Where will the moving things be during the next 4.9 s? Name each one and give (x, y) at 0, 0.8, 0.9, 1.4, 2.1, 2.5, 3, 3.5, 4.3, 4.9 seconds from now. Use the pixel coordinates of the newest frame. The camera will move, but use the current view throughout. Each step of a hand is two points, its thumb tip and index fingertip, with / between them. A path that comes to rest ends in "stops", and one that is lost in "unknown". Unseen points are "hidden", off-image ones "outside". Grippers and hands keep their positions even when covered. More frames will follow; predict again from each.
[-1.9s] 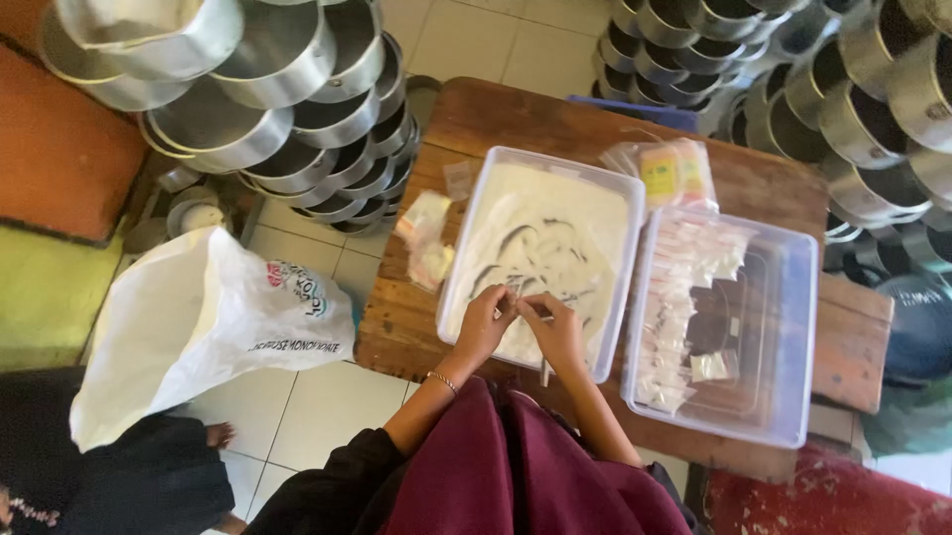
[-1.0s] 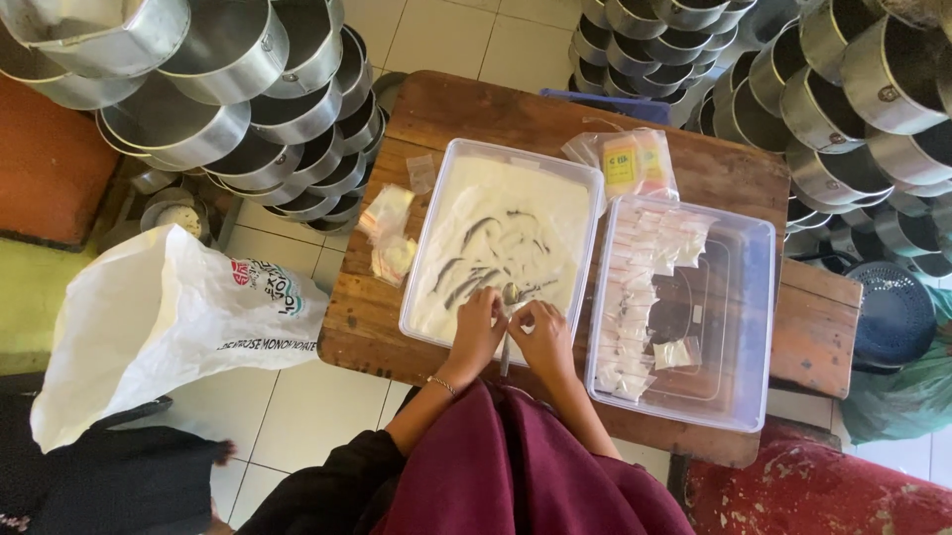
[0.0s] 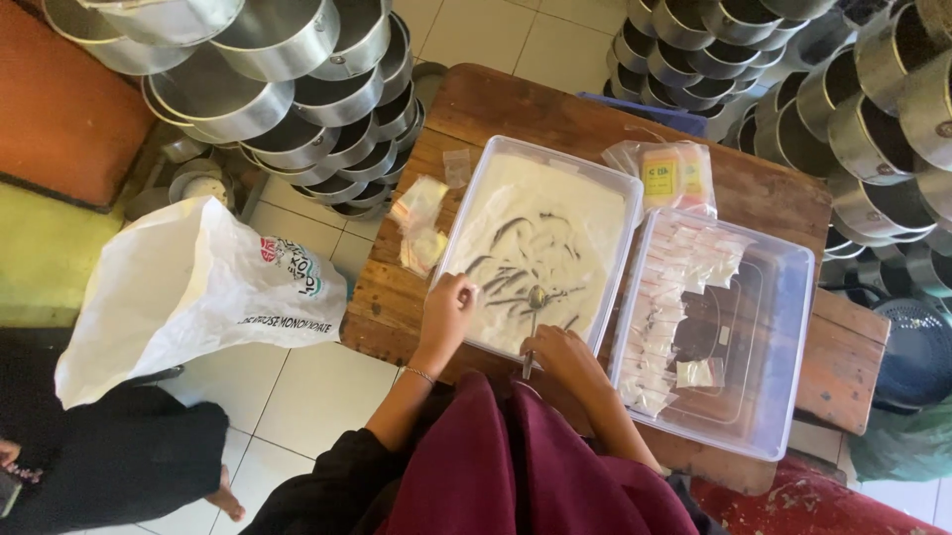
metal spoon: (533, 327) (554, 224) (527, 236) (508, 311) (541, 328) (526, 288) (497, 275) (477, 277) (540, 258) (530, 326)
small clear plastic zip bag: (476, 297) (436, 296) (428, 296) (452, 279) (475, 291) (475, 291) (473, 290) (481, 286) (477, 286) (466, 281)
left hand: (477, 291)/(474, 292) (434, 292)/(429, 292) (424, 290)/(420, 290) (446, 277)/(444, 278) (474, 282)/(469, 284) (476, 286)/(470, 285) (475, 281)/(470, 284) (484, 276)/(479, 277) (473, 275)/(471, 278) (464, 273)/(458, 272)
right hand: (535, 350)/(525, 350) (567, 218)/(555, 214) (541, 229)/(527, 231) (531, 297)/(515, 309) (575, 315)/(557, 325) (567, 272)/(549, 287) (523, 255)/(515, 271) (484, 264)/(491, 275) (573, 248)/(561, 255) (565, 311)/(548, 321)

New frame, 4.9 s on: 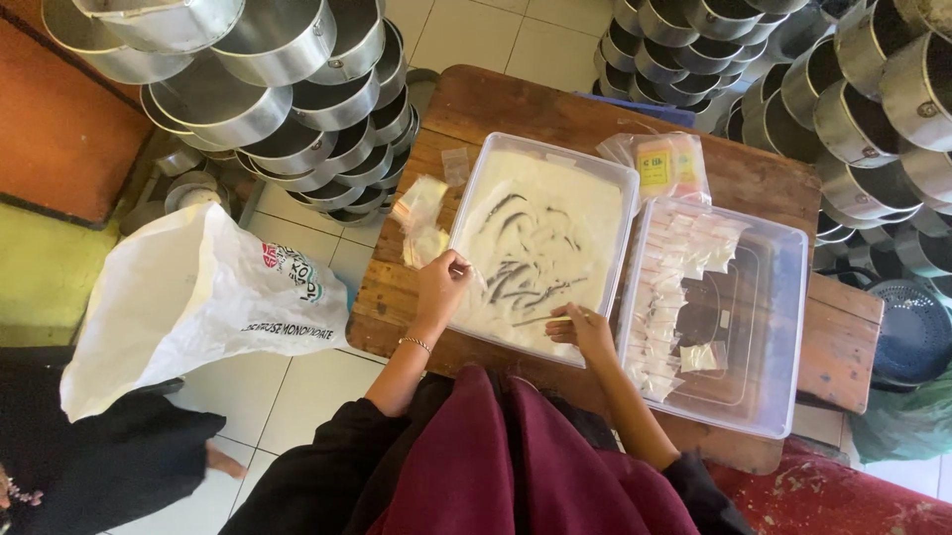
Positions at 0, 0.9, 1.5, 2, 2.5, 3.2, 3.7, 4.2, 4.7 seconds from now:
metal spoon: (538, 320) (555, 321) (533, 276) (510, 276) (495, 276) (557, 326) (541, 322) stops
small clear plastic zip bag: (474, 276) (479, 287) (491, 293) (494, 290) (491, 291) (496, 280) (512, 292) (510, 296) (520, 300)
left hand: (472, 269)/(466, 268) (479, 278)/(474, 279) (485, 286)/(482, 286) (486, 285)/(485, 284) (487, 283)/(485, 282) (497, 271)/(497, 278) (502, 276)/(506, 284) (505, 280)/(509, 285) (517, 285)/(517, 289)
right hand: (572, 304)/(555, 315) (597, 305)/(578, 315) (572, 253)/(556, 267) (518, 260)/(519, 269) (494, 266)/(503, 267) (520, 348)/(531, 331) (529, 290)/(530, 284) (523, 288)/(525, 284) (533, 291)/(535, 290)

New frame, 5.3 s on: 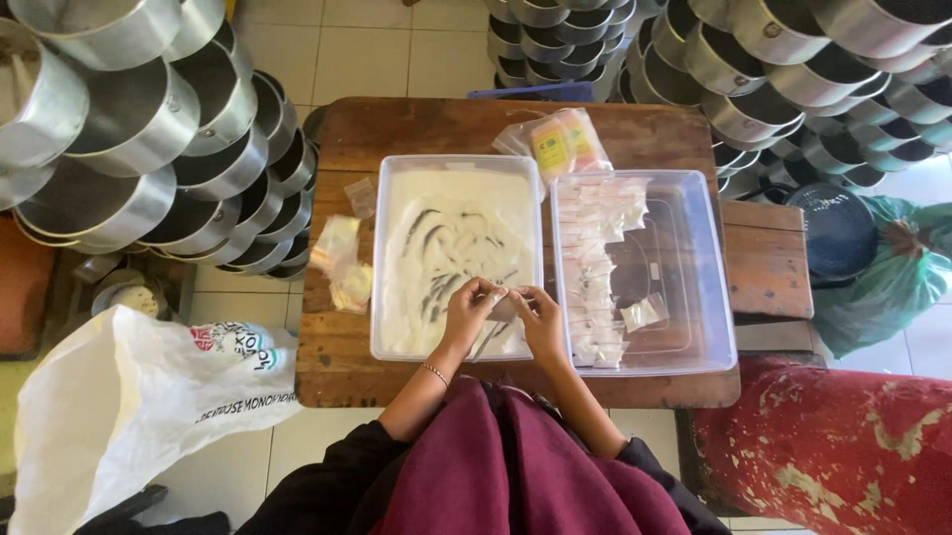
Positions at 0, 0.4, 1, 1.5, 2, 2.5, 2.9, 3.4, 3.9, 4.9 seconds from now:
small clear plastic zip bag: (503, 305) (555, 291) (617, 252) (612, 253) (613, 247) hidden hidden hidden hidden hidden
small clear plastic zip bag: hidden hidden hidden hidden hidden hidden hidden (355, 305) (354, 295) (466, 290)
left hand: (502, 292)/(500, 295) (547, 282)/(546, 283) (607, 248)/(605, 245) (595, 249)/(595, 250) (602, 271)/(603, 260) (452, 234)/(450, 228) (346, 316)/(350, 308) (347, 330)/(340, 309) (352, 297)/(353, 292) (467, 288)/(457, 294)
right hand: (513, 294)/(512, 293) (563, 283)/(560, 283) (625, 246)/(626, 244) (619, 245)/(619, 244) (617, 239)/(632, 228) (461, 215)/(461, 208) (368, 303)/(362, 290) (364, 296)/(354, 285) (362, 288)/(363, 283) (471, 287)/(474, 282)

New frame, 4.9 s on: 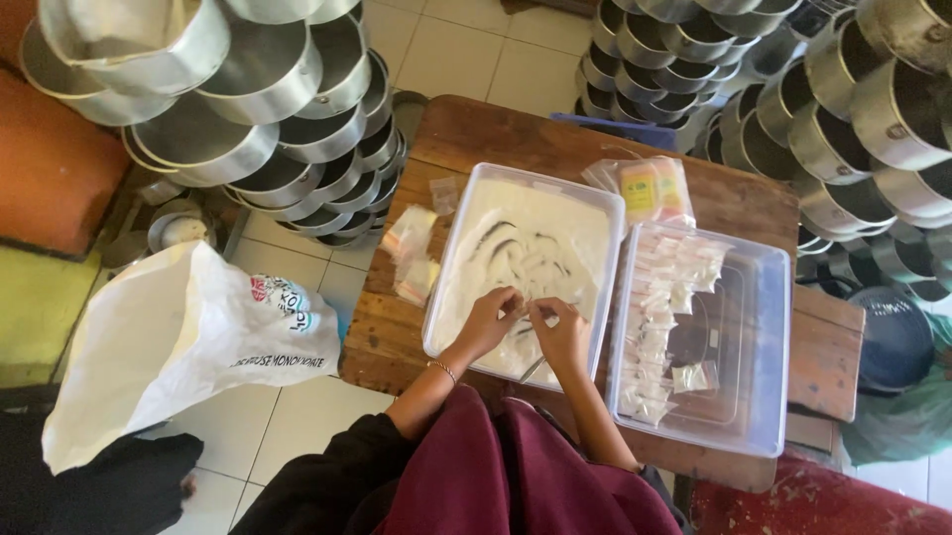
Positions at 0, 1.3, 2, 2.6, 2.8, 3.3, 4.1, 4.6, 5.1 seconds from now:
metal spoon: (535, 363) (552, 348) (581, 329) (527, 345) (536, 344) (548, 355) (548, 316) (528, 293) (521, 294)
small clear plastic zip bag: (527, 311) (511, 313) (454, 304) (452, 302) (454, 299) (468, 308) (479, 306) stops
left hand: (528, 309)/(517, 312) (508, 316)/(506, 320) (449, 299)/(449, 303) (446, 301)/(447, 301) (446, 298)/(450, 303) (459, 301)/(462, 302) (471, 300)/(471, 291) stops
right hand: (533, 309)/(536, 304) (552, 360)/(535, 338) (604, 331)/(595, 334) (559, 336)/(544, 338) (573, 338)/(558, 338) (587, 347)/(572, 348) (604, 310)/(586, 311) (575, 278)/(560, 283) (547, 276)/(539, 281)

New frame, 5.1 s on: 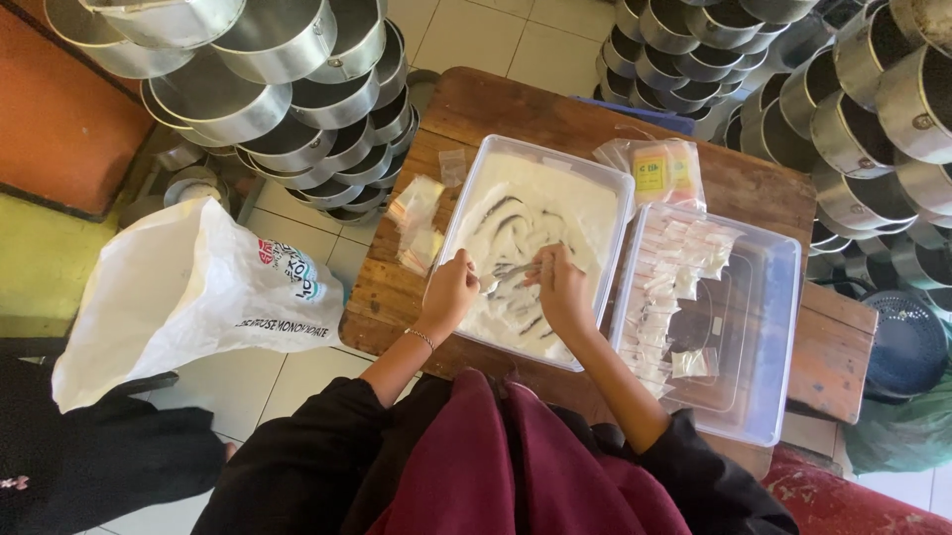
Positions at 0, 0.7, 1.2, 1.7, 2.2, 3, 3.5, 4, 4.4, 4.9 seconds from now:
metal spoon: (519, 270) (494, 268) (548, 291) (515, 314) (535, 328) (539, 288) (518, 274) (488, 284) (489, 287) (530, 322)
small clear plastic zip bag: (483, 288) (490, 281) (475, 279) (467, 271) (474, 277) (478, 294) (478, 296) (480, 292) stops
left hand: (471, 275)/(468, 266) (505, 271)/(494, 275) (471, 268)/(465, 267) (464, 264)/(461, 263) (469, 270)/(464, 267) (475, 284)/(469, 281) (472, 285)/(466, 286) (479, 285)/(470, 285) (487, 286)/(476, 283) (469, 282)/(474, 280)
right hand: (546, 255)/(539, 260) (504, 262)/(508, 263) (582, 284)/(571, 287) (553, 303)/(536, 310) (578, 319)/(561, 323) (597, 272)/(578, 281) (556, 253)/(546, 261) (503, 271)/(504, 268) (506, 274)/(502, 269) (534, 354)/(527, 347)

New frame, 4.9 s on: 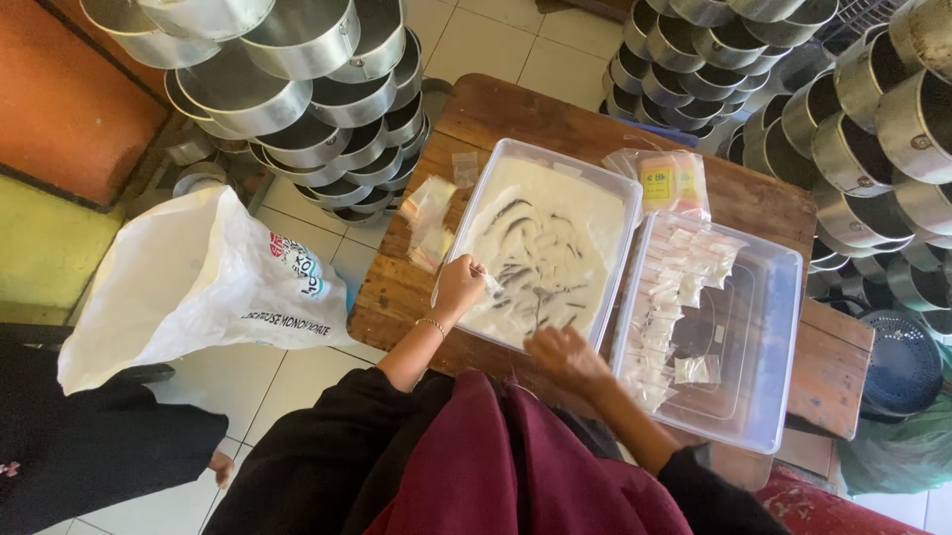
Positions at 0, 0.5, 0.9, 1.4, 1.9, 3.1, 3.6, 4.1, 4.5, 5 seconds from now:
metal spoon: (535, 320) (527, 337) stops
small clear plastic zip bag: (491, 287) (502, 293) (506, 293) (509, 287) (513, 289) (585, 313) (657, 316) (663, 313) hidden hidden
left hand: (476, 278)/(481, 276) (498, 287)/(498, 285) (499, 286)/(503, 284) (508, 284)/(505, 283) (506, 285)/(510, 285) (590, 297)/(587, 300) (647, 311)/(649, 302) (653, 327)/(659, 325) (602, 272)/(614, 272) (431, 264)/(440, 255)
right hand: (538, 352)/(531, 345) (516, 307)/(524, 297) (523, 291)/(523, 289) (524, 280)/(523, 278) (521, 286)/(521, 285) (597, 312)/(594, 310) (679, 315)/(679, 310) (683, 305)/(680, 308) (687, 276)/(692, 268) (462, 258)/(458, 248)

